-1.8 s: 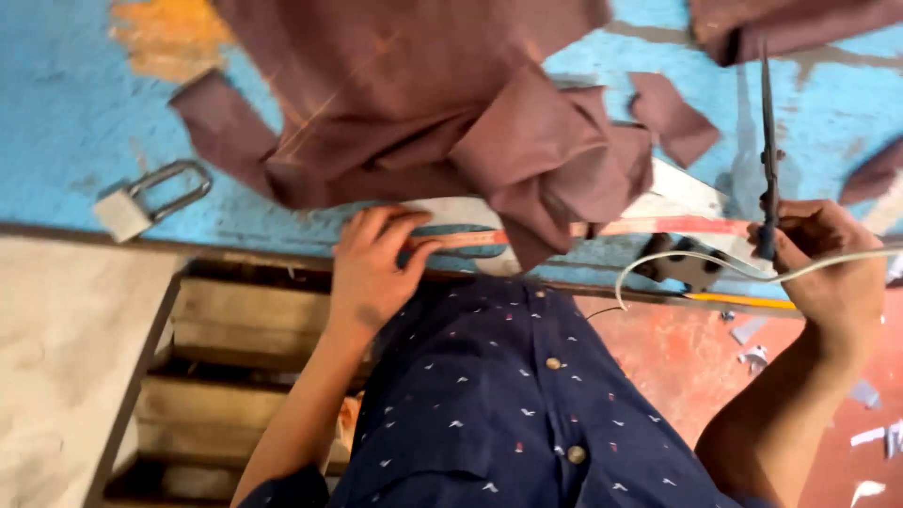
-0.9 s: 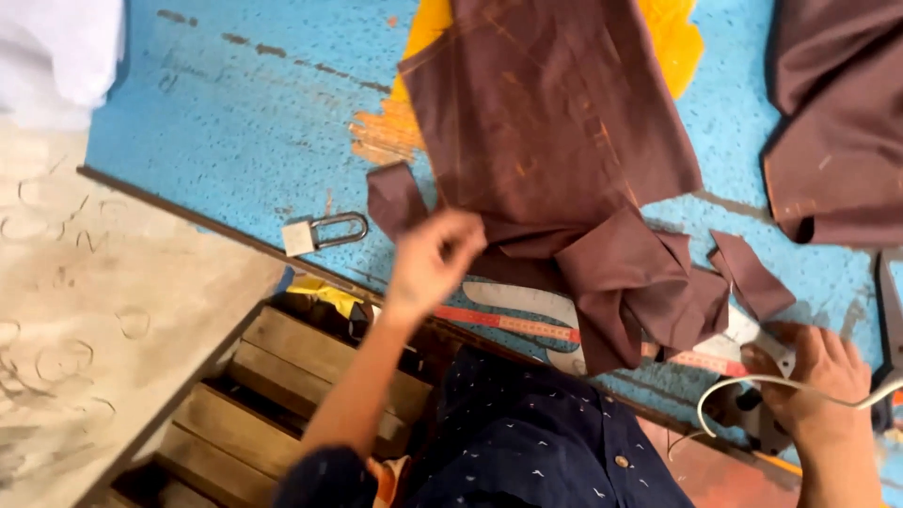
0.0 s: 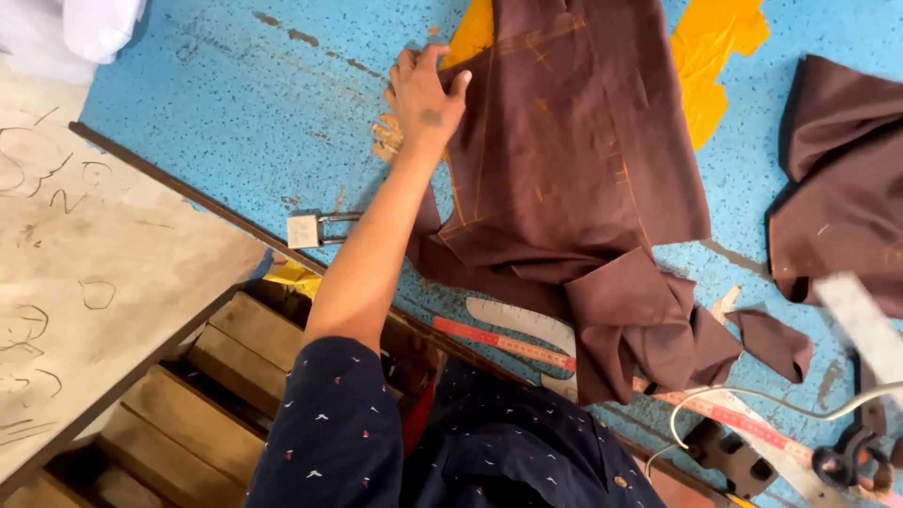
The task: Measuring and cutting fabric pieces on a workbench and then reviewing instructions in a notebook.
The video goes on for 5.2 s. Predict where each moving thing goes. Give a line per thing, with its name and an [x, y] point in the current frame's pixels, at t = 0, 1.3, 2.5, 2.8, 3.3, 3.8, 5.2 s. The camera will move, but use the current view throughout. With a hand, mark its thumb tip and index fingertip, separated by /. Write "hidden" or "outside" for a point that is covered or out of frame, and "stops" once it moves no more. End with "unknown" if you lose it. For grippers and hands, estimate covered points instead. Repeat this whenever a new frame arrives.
large black scissors: [866, 416] [866, 416] [866, 416] [866, 416] [851, 402] [838, 409] [788, 399]
short straight metal ruler: [864, 327] [618, 234] [783, 255] [773, 266] stops
large chalk-marked brown fabric: [571, 155] [585, 139] stops
left hand: [469, 74]/[453, 56] [605, 188]/[597, 155] [600, 194]/[587, 147] [600, 191]/[586, 150] [602, 150]/[592, 90] [602, 151]/[593, 91] [597, 121]/[581, 58]
right hand: [823, 409]/[831, 387] [633, 329]/[643, 294] [754, 348]/[801, 322] [774, 370]/[815, 351] [815, 433]/[853, 426] [801, 451]/[825, 449] [779, 458]/[778, 446]

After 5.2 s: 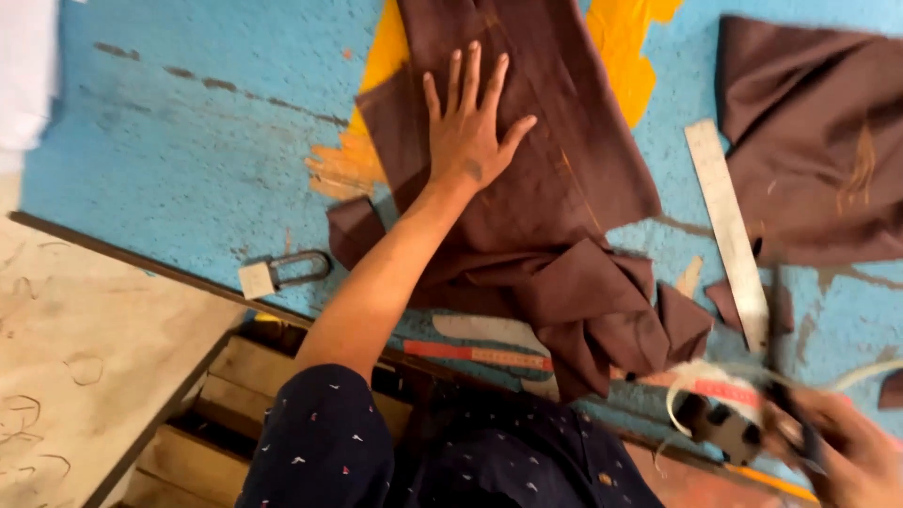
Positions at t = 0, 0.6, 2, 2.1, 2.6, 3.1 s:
large black scissors: [777, 367] [662, 333] [665, 331] [684, 321] [773, 323] [761, 310]
large chalk-marked brown fabric: [522, 155] [513, 164] [505, 147] [492, 145] [486, 134] [495, 139]
left hand: [534, 117]/[504, 55] [430, 91]/[392, 59] [433, 137]/[422, 140] [422, 141]/[411, 146] [412, 158]/[402, 168] [412, 170]/[412, 167]
right hand: [778, 429]/[777, 415] [679, 376]/[675, 381] [673, 378]/[668, 373] [685, 379]/[684, 377] [743, 369]/[751, 371] [729, 364]/[751, 355]

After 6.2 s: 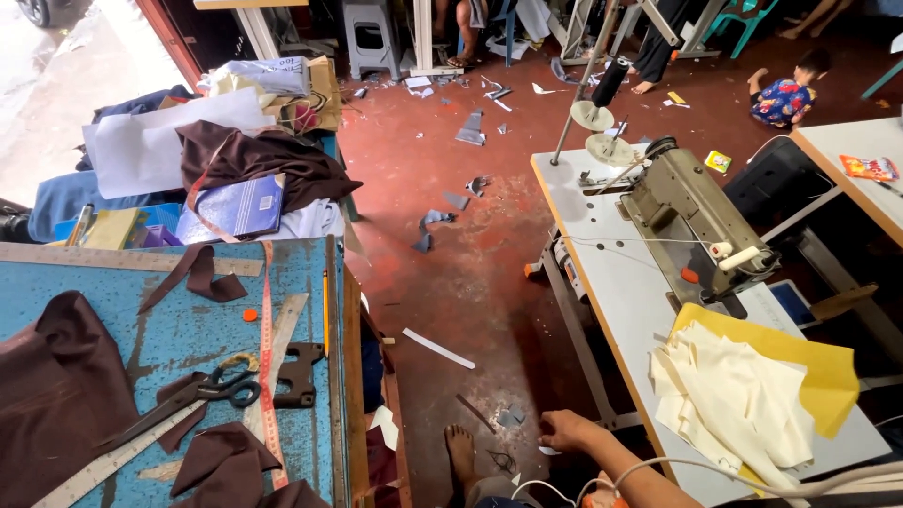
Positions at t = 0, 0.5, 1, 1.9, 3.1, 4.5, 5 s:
light blue record book: [148, 219] hidden hidden hidden [172, 268] [257, 243] [245, 220]
right hand: [539, 441]/[541, 428] [537, 444]/[538, 431] [546, 456]/[545, 441] [542, 288]/[548, 290] [181, 210]/[182, 205] [269, 176]/[269, 182] [264, 161]/[254, 164]

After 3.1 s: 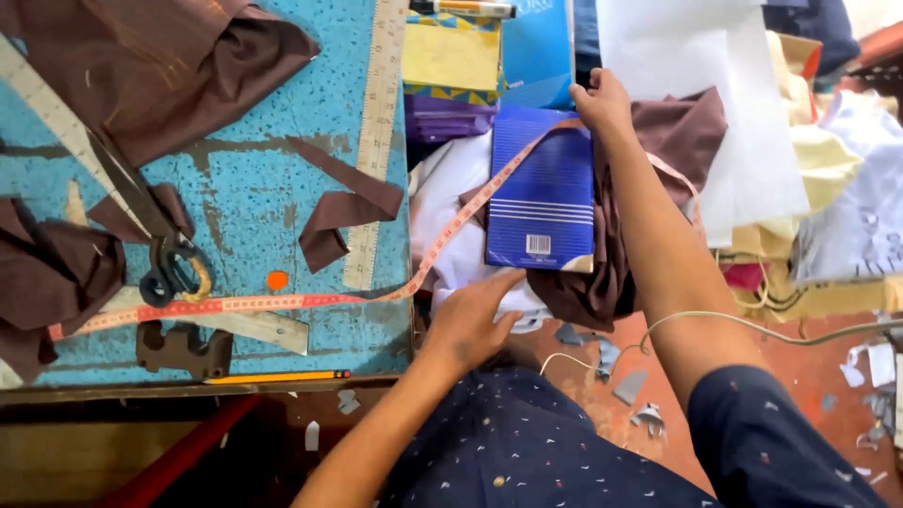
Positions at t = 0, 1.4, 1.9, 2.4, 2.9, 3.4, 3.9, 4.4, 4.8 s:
light blue record book: [539, 54] [541, 195] [564, 189] [584, 201] [571, 210] [554, 217] stops
left hand: [516, 310]/[522, 268] [559, 213]/[531, 173] [571, 220]/[555, 190] [579, 231]/[558, 188] [495, 231]/[493, 191] [470, 253]/[443, 207] [559, 257]/[528, 215] [476, 259]/[468, 245] [504, 243]/[483, 218]
right hand: [571, 87]/[586, 85] [562, 258]/[558, 252] [572, 270]/[578, 244] [599, 276]/[602, 245] [658, 268]/[668, 244] [586, 272]/[611, 232] [564, 289]/[570, 250] [589, 273]/[633, 241] [561, 297]/[569, 246]

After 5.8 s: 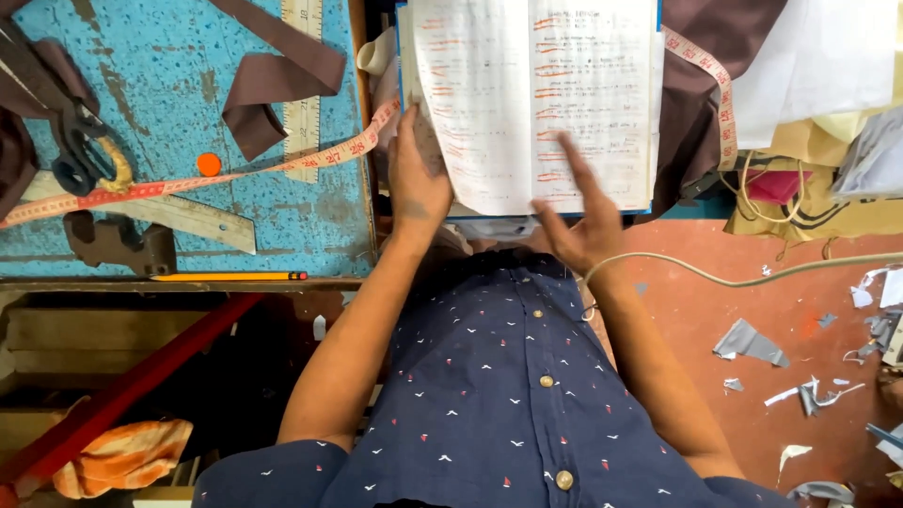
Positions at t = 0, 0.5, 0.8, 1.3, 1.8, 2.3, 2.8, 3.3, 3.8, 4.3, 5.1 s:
left hand: [456, 153]/[419, 105] [437, 128]/[420, 115] [431, 126]/[417, 117] [438, 132]/[415, 120] [453, 146]/[415, 118] [448, 145]/[427, 141] [435, 164]/[416, 151] [422, 137]/[413, 120] [421, 135]/[422, 125] [422, 136]/[422, 123] [427, 131]/[428, 121]
right hand: [536, 201]/[579, 132] [577, 181]/[648, 135] [529, 207]/[582, 131] [559, 182]/[639, 134] [565, 185]/[612, 121] [559, 185]/[630, 139] [561, 186]/[619, 138] [508, 198]/[509, 151] [482, 208]/[472, 175] [482, 215]/[464, 181] [462, 202]/[468, 165]

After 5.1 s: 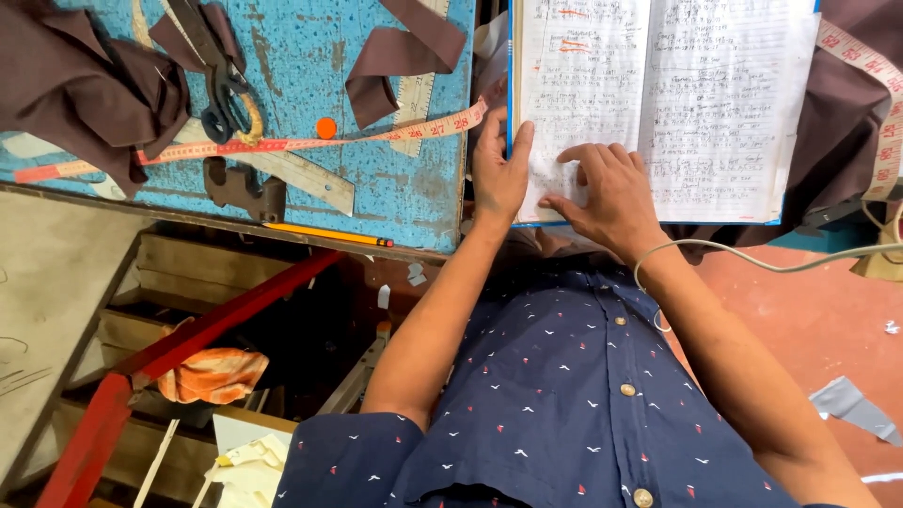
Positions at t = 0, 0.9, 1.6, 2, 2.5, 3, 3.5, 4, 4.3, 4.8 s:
left hand: [528, 119]/[530, 109] [526, 123]/[522, 108] [525, 122]/[522, 107] [525, 122]/[522, 108] [528, 122]/[523, 108] [554, 174]/[516, 126] [511, 285]/[495, 267] [438, 319]/[435, 311] [434, 348]/[430, 339] [417, 330]/[417, 320]
right hand: [549, 196]/[562, 159] [620, 137]/[646, 88] [657, 136]/[677, 83] [653, 153]/[673, 98] [650, 147]/[671, 97] [674, 142]/[673, 98] [683, 155]/[674, 102] stops

